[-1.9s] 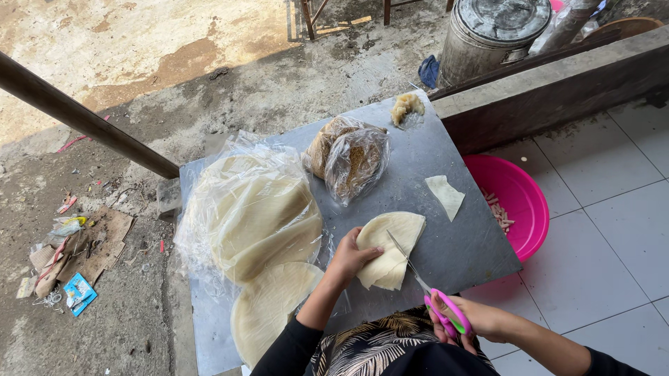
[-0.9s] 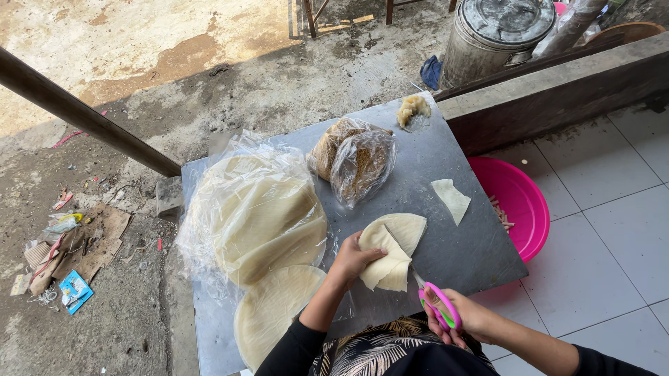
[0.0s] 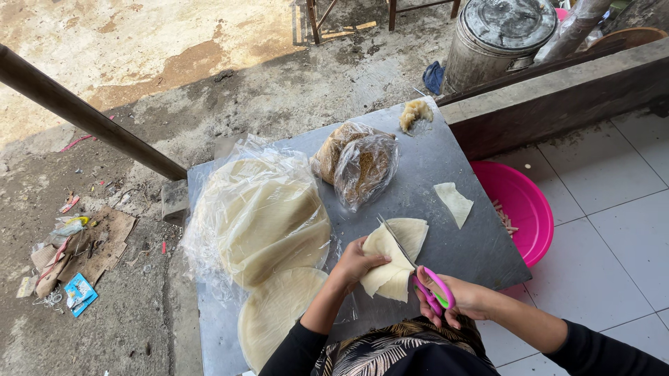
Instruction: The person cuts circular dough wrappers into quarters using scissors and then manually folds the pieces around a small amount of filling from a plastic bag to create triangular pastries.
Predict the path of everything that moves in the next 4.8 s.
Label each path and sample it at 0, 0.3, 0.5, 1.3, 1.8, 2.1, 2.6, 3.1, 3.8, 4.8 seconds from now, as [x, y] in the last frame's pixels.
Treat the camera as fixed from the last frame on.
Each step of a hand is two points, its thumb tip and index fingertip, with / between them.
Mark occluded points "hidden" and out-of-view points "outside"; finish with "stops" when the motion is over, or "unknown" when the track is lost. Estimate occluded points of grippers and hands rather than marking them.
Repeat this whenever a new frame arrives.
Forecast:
pink and green scissors: [417, 273] [418, 271] [423, 260] [439, 218] [430, 320] [418, 305] [415, 296] [412, 291] [405, 284] [397, 277]
stack of dough wrappers: [392, 256] [392, 256] [391, 254] [384, 243] [376, 232] [376, 231] [376, 232] [377, 232] [376, 230] [373, 235]
left hand: [390, 258]/[388, 242] [391, 260]/[387, 243] [388, 256]/[380, 240] [378, 240]/[374, 236] [360, 223]/[352, 215] [361, 226]/[350, 215] [365, 230]/[353, 216] [367, 234]/[351, 214] [365, 233]/[349, 215] [362, 237]/[353, 220]
right hand: [426, 266]/[426, 300] [424, 267]/[429, 294] [430, 266]/[433, 290] [420, 236]/[429, 234] [442, 325]/[436, 359] [431, 305]/[415, 339] [430, 292]/[413, 332] [425, 290]/[422, 324] [415, 281]/[413, 313] [408, 277]/[407, 304]

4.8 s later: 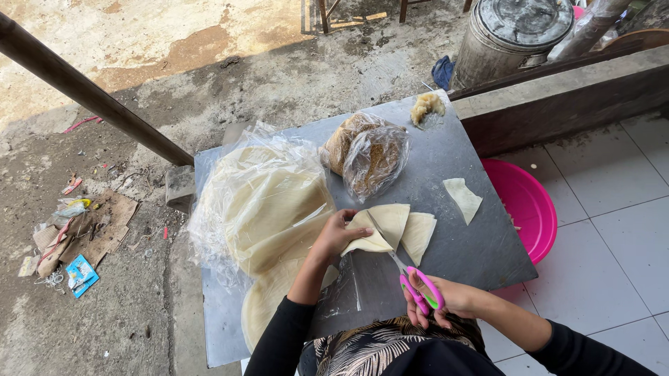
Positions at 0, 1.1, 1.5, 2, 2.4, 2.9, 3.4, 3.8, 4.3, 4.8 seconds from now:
pink and green scissors: [405, 270] [400, 264] [398, 258] [422, 277] [489, 242] [497, 239] [495, 242] [492, 231] [441, 234] [434, 231]
stack of dough wrappers: [380, 229] [382, 233] [379, 232] [373, 237] [392, 228] [401, 220] [426, 231] [417, 221] stops
stack of dough wrappers: [267, 305] [267, 305] [267, 305] [267, 305] [267, 305] [267, 305] [267, 305] [294, 298] [290, 292] [291, 299]
left hand: [370, 230]/[361, 214] [372, 240]/[375, 236] [372, 239]/[374, 237] [370, 236]/[366, 227] [383, 230]/[378, 207] [387, 227]/[376, 214] [422, 232]/[422, 208] [323, 254]/[322, 246] [287, 289]/[262, 269] [293, 287]/[276, 283]
right hand: [416, 270]/[413, 297] [415, 262]/[409, 292] [412, 258]/[413, 286] [434, 288]/[435, 305] [507, 264]/[475, 281] [513, 259]/[478, 273] [508, 260]/[476, 272] [504, 249]/[468, 260] [451, 258]/[427, 266] [428, 250]/[428, 255]

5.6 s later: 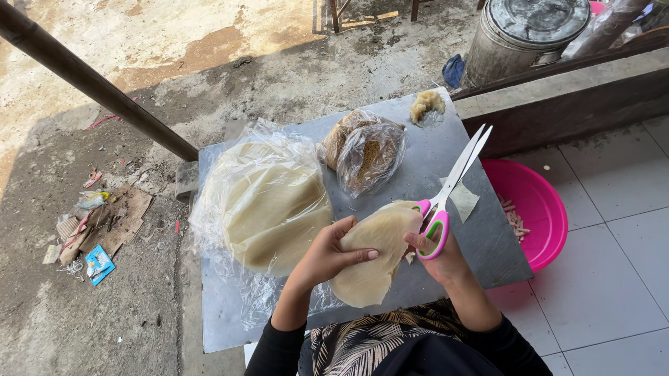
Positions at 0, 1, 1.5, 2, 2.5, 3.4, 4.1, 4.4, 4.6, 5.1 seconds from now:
pink and green scissors: [441, 198] [471, 193] [465, 283] [440, 303] [435, 298] [427, 288] [417, 278] [411, 268] [416, 258] [419, 219]
stack of dough wrappers: [376, 251] [381, 222] [390, 242] [389, 255] [389, 257] [381, 266] [371, 269] [371, 273] [369, 273] [376, 252]
left hand: [380, 254]/[371, 239] [375, 234]/[375, 203] [375, 247]/[374, 242] [378, 259]/[377, 254] [378, 259]/[378, 254] [378, 264]/[379, 260] [372, 263]/[373, 256] [373, 269]/[374, 259] [370, 267]/[368, 250] [364, 262]/[366, 251]
right hand: [410, 236]/[406, 214] [399, 213]/[414, 199] [475, 296]/[460, 308] [450, 313]/[450, 334] [441, 306]/[449, 328] [435, 289]/[438, 317] [424, 279]/[433, 305] [418, 266]/[425, 291] [424, 270]/[426, 282] [390, 247]/[394, 233]

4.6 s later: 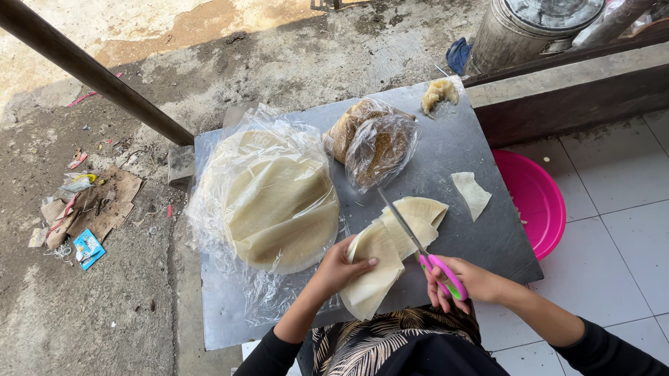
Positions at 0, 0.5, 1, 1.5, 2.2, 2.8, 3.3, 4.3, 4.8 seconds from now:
pink and green scissors: [424, 255] [430, 215] [444, 298] [424, 282] [420, 276] [411, 273] [406, 270] [423, 278] [417, 270]
stack of dough wrappers: [373, 267] [381, 247] [367, 225] [368, 230] [367, 222] [371, 222] [359, 226] [393, 247] [387, 255]
left hand: [376, 263]/[374, 245] [371, 258]/[373, 246] [362, 228]/[366, 217] [359, 236]/[369, 217] [357, 225]/[365, 212] [359, 231]/[369, 210] [362, 230]/[364, 166] [393, 243]/[397, 232] [392, 251]/[397, 244]
right hand: [433, 267]/[433, 279] [399, 244]/[403, 229] [463, 324]/[449, 326] [446, 327]/[432, 305] [428, 292]/[434, 296] [418, 307]/[424, 296] [409, 307]/[417, 295] [432, 304]/[430, 306] [432, 282]/[433, 301]

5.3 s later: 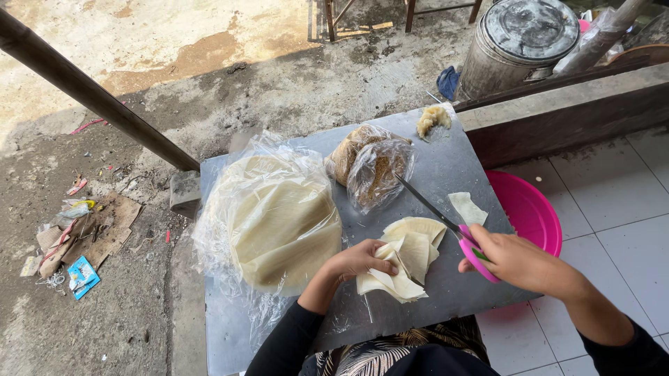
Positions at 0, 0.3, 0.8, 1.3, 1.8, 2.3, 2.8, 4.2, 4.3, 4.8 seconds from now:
pink and green scissors: [457, 231] [335, 138] [318, 137] [299, 142] [303, 146] stops
stack of dough wrappers: [391, 276] [395, 276] [394, 273] [393, 275] [369, 302] [280, 333] [222, 252] [238, 334] [251, 338] [186, 291]
plastic bag of round wrappers: [284, 231] [284, 231] [284, 231] [284, 231] [284, 231] [286, 249] [234, 165] [230, 181] [249, 219] [246, 217]
left hand: [393, 272]/[399, 263] [398, 273]/[405, 261] [401, 270]/[407, 260] [400, 270]/[408, 257] [367, 295]/[361, 264] [278, 318]/[276, 296] [211, 245]/[198, 235] [231, 321]/[200, 293] [244, 320]/[216, 296] [190, 268]/[189, 259]
right hand: [464, 251]/[465, 247] [355, 152]/[358, 127] [331, 131]/[322, 128] [315, 146]/[304, 139] [332, 245]/[338, 207] [343, 254]/[342, 247] [284, 119]/[270, 111] [247, 205]/[256, 203] [273, 239]/[272, 239] [286, 244]/[263, 231]

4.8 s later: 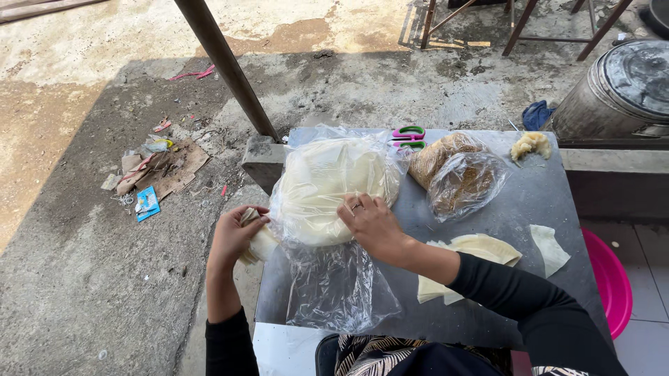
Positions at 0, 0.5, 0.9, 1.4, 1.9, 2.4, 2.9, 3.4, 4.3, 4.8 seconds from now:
stack of dough wrappers: [470, 259] [470, 259] [467, 268] [465, 269] [477, 285] [490, 277] [500, 263] [490, 269] stops
stack of dough wrappers: [257, 238] [347, 214] [355, 203] [345, 204] stops
plastic bag of round wrappers: [332, 188] [348, 190] stops
single thin wrapper piece: [549, 249] [549, 249] [549, 249] [549, 249] [549, 249] [549, 249] [553, 246] [525, 225] [448, 250] [448, 250]
left hand: [267, 219]/[267, 211] [342, 193]/[332, 164] [376, 212]/[369, 192] [450, 270]/[433, 245] [497, 252]/[502, 255] [490, 272]/[547, 244] [455, 316]/[499, 309] [476, 347]/[506, 333] [485, 226]/[483, 217] [444, 206]/[417, 192]
right hand: [360, 224]/[343, 206] [415, 232]/[420, 188] [492, 252]/[490, 236] [470, 263]/[470, 234] [481, 277]/[485, 262] [494, 290]/[482, 271] [558, 251]/[559, 245] [515, 220]/[527, 214] [542, 173]/[541, 170] [491, 175]/[499, 176]

